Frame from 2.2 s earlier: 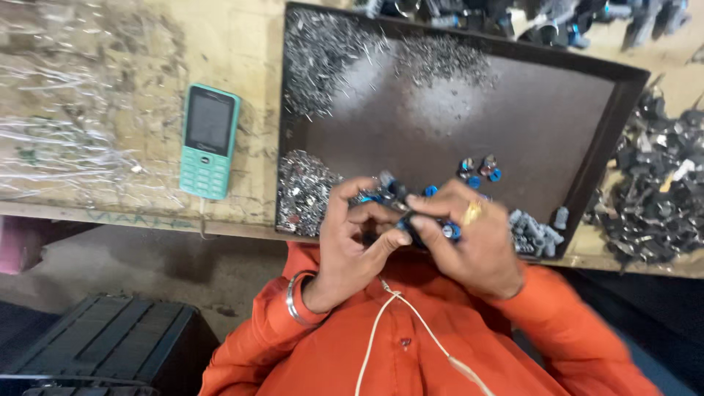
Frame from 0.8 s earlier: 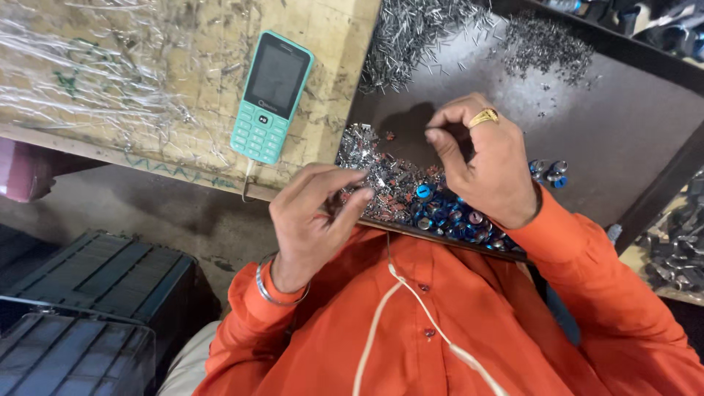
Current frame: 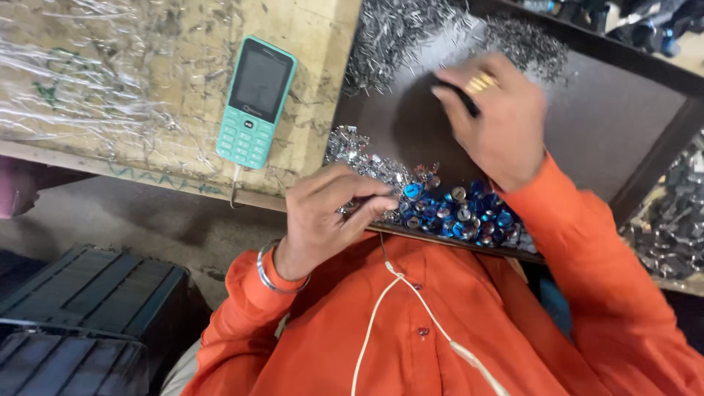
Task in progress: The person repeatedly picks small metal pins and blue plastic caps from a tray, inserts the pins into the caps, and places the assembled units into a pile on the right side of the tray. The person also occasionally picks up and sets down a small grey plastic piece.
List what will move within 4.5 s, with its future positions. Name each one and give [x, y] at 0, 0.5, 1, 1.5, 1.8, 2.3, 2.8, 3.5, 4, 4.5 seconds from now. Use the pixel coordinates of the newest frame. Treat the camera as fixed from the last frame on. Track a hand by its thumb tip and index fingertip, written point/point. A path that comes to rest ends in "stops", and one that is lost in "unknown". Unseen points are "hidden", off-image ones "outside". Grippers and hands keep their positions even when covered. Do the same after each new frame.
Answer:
small metal plate: [394, 197] [385, 200] [410, 204] [423, 210] [408, 226] [389, 204] [395, 190] [395, 189] [413, 205] [417, 213]
thin metal pin: hidden hidden hidden hidden hidden hidden [455, 175] [414, 184] [419, 204] [421, 212]
left hand: [391, 200]/[383, 188] [375, 203]/[376, 193] [399, 207]/[404, 198] [415, 211]/[419, 213] [407, 225]/[410, 224] [381, 207]/[381, 202] [392, 193]/[391, 192] [393, 194]/[393, 188] [408, 208]/[403, 206] [413, 217]/[406, 214]
right hand: [440, 89]/[443, 80] [493, 86]/[495, 81] [481, 88]/[483, 91] [437, 207]/[439, 205] [423, 203]/[416, 196] [411, 88]/[419, 79] [444, 172]/[442, 162] [416, 183]/[413, 173] [429, 207]/[434, 200] [429, 220]/[434, 213]

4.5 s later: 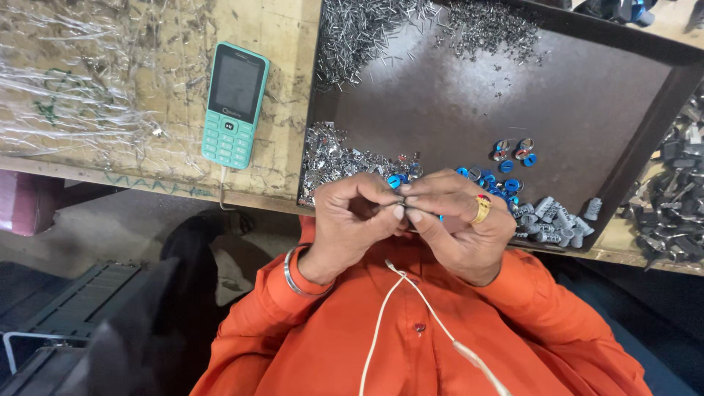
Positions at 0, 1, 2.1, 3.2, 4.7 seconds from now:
small metal plate: [403, 204] [395, 242] [446, 238] hidden hidden
grey plastic lock barrel: hidden hidden [454, 240] [452, 213] [445, 215]
blue slotted cap: hidden hidden hidden [471, 222] [458, 215]
left hand: [400, 209]/[392, 206] [396, 242]/[393, 236] [441, 245]/[433, 238] [448, 216]/[457, 201] [465, 224]/[461, 206]
right hand: [414, 209]/[418, 202] [523, 206]/[542, 185] [457, 239]/[458, 229] [488, 227]/[495, 211] [495, 226]/[542, 212]

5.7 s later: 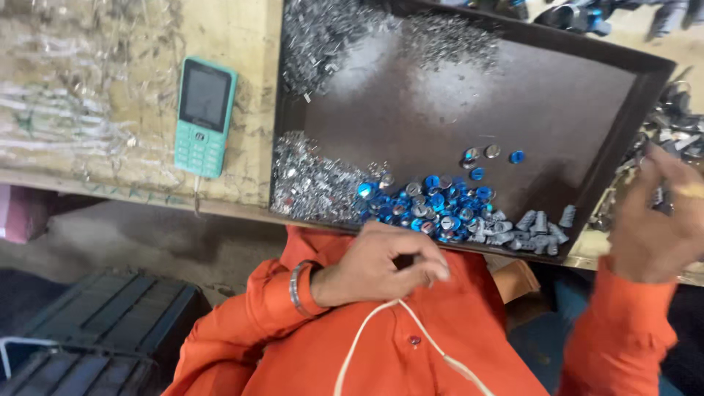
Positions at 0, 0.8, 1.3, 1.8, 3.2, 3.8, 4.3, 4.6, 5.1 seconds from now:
small metal plate: hidden [373, 191] [364, 193] [355, 193] [377, 206] [366, 189] [377, 200] [379, 206] [392, 214]
thin metal pin: hidden hidden hidden hidden hidden [354, 37] [382, 200] [383, 206] [395, 213]
left hand: [455, 272]/[448, 269] [371, 196]/[363, 186] [359, 196]/[356, 184] [353, 198]/[349, 186] [372, 210]/[375, 212] [363, 192]/[358, 187] [373, 200]/[375, 197] [378, 208]/[368, 212] [391, 215]/[379, 218]
right hand: [604, 165]/[606, 154] [466, 142]/[471, 132] [386, 38]/[388, 42] [410, 39]/[407, 36] [360, 100]/[352, 76] [366, 47]/[374, 42] [395, 206]/[399, 196] [395, 212]/[398, 203] [408, 212]/[406, 208]

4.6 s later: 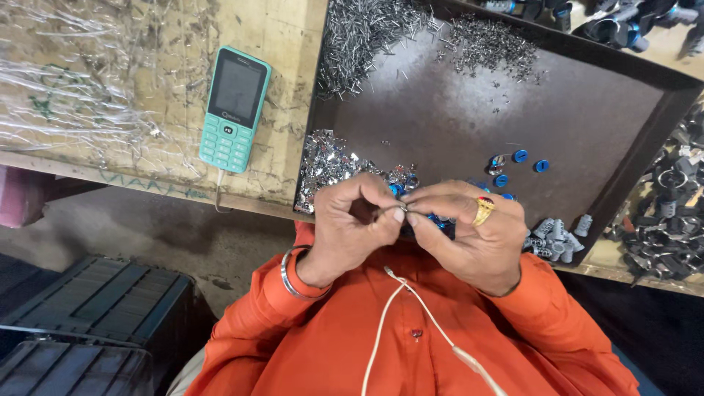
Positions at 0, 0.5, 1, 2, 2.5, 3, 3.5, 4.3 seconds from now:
small metal plate: [403, 208] [414, 216] [410, 237] [442, 238] [443, 247] hidden hidden hidden
grey plastic lock barrel: hidden hidden hidden [453, 237] [460, 245] [438, 236] [440, 213] [429, 244]
blue slotted cap: [519, 156] [519, 156] [519, 156] [519, 156] [519, 156] [519, 156] [464, 217] [445, 248]
left hand: [401, 209]/[391, 213] [413, 218]/[401, 220] [399, 243]/[391, 240] [438, 244]/[427, 236] [441, 254]/[433, 248] [430, 242]/[435, 226] [436, 217]/[445, 203] [437, 254]/[451, 237]
right hand: [418, 214]/[422, 206] [431, 215]/[429, 211] [458, 226]/[473, 200] [465, 244]/[454, 228] [471, 255]/[455, 236] [448, 243]/[449, 241] [477, 220]/[484, 208] [701, 169]/outside

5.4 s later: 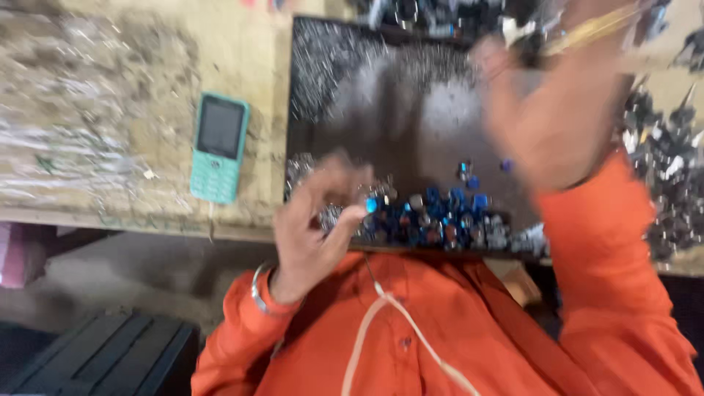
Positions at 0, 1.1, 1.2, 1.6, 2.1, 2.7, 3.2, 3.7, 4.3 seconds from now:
small metal plate: hidden [370, 219] [383, 217] [396, 212] [405, 212] [357, 212] [374, 201] [386, 220] [391, 230]
thin metal pin: hidden hidden hidden hidden hidden hidden [377, 197] [392, 220] [394, 228]
left hand: [372, 213]/[345, 176] [370, 221]/[372, 211] [376, 222]/[382, 209] [389, 211]/[395, 214] [399, 218]/[401, 219] [352, 212]/[355, 214] [373, 206]/[372, 208] [383, 219]/[376, 218] [392, 233]/[380, 234]
right hand: [418, 137]/[420, 121] [499, 110]/[502, 107] [531, 90]/[528, 93] [418, 218]/[417, 213] [418, 220]/[417, 214] [362, 78]/[363, 72] [392, 198]/[390, 190] [400, 225]/[405, 215] [402, 235]/[406, 225]

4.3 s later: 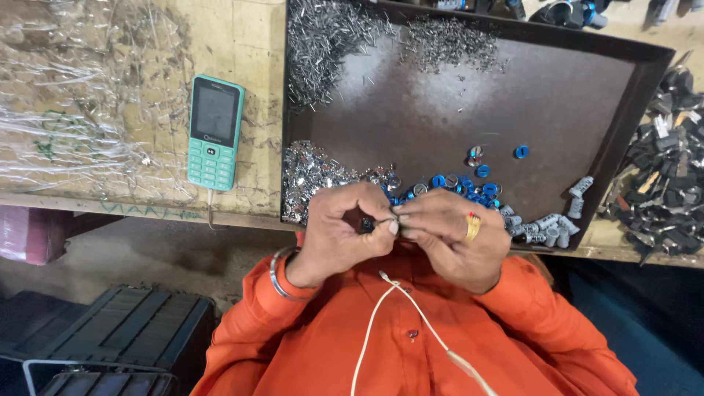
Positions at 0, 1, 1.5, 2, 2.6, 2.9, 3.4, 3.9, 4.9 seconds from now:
small metal plate: [396, 220] [415, 231] [422, 233] hidden hidden hidden hidden hidden hidden
grey plastic lock barrel: hidden [431, 225] [431, 235] [421, 227] [405, 226] [419, 209] [405, 244] [413, 223] hidden
blue slotted cap: [521, 152] [521, 152] [521, 152] [521, 152] [500, 162] [442, 212] [422, 248] [426, 222] hidden
black-headed keys on a ring: hidden hidden hidden hidden hidden hidden [637, 224] [445, 226] hidden
left hand: [397, 224]/[385, 224] [414, 237]/[402, 233] [419, 238]/[409, 235] [414, 223]/[406, 219] [407, 229]/[415, 215] [418, 213]/[425, 196] [418, 247]/[429, 232] [425, 232]/[423, 209] [460, 281]/[443, 264]
right hand: [408, 226]/[412, 215] [436, 237]/[433, 218] [435, 240]/[439, 231] [431, 232]/[436, 225] [492, 176]/[505, 163] [452, 220]/[456, 208] [581, 222]/[591, 206] [467, 223]/[472, 217] [565, 152]/[559, 144]

